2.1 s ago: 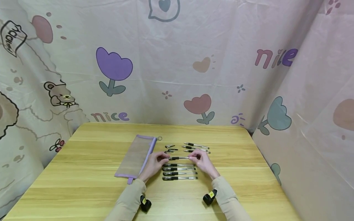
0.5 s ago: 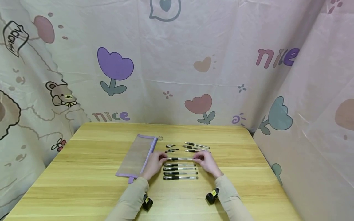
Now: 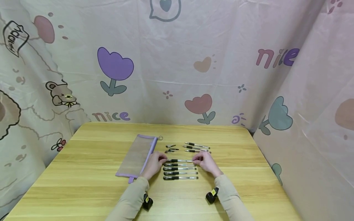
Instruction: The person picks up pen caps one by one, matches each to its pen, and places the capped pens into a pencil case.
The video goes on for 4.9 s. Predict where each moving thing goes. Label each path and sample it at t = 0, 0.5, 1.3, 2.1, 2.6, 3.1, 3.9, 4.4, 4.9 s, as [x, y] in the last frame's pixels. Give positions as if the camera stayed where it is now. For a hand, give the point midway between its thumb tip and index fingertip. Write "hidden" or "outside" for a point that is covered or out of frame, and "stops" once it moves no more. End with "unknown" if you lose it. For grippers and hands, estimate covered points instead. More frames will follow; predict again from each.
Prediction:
left hand: [162, 161] [163, 159] [162, 157] [162, 158] [161, 157] [162, 155] stops
right hand: [189, 163] [191, 159] [195, 152] [195, 154] [194, 154] [193, 156] stops

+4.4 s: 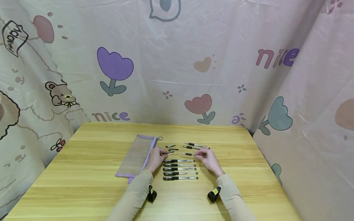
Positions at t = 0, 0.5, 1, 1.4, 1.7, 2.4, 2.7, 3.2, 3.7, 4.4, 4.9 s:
clear pen with black grip: [194, 155] [193, 155] [194, 155] [192, 154] [191, 154] [188, 154] [188, 155] stops
right hand: [192, 158] [192, 157] [192, 158] [190, 157] [189, 156] [187, 157] stops

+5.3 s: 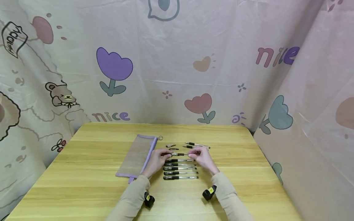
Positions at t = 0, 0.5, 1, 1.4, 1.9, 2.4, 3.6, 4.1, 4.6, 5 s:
right hand: [185, 157] [185, 155] [189, 154] [191, 155] [189, 156] [189, 158] [190, 156] [198, 148] stops

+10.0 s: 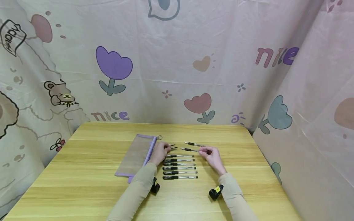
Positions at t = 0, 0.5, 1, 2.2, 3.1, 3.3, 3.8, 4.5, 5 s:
clear pen with black grip: [194, 150] [193, 151] [192, 150] [188, 150] [184, 151] [184, 150] [183, 150] [181, 149] [179, 150]
right hand: [196, 153] [195, 153] [194, 152] [191, 153] [187, 153] stops

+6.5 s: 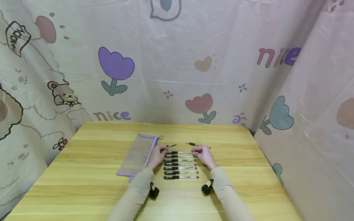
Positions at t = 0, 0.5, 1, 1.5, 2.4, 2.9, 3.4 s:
left hand: [164, 151] [164, 151] [164, 151] [164, 151] [164, 150] [164, 145] [165, 143]
right hand: [189, 153] [195, 147] [201, 145] [200, 146] [199, 147] [199, 149] [198, 151]

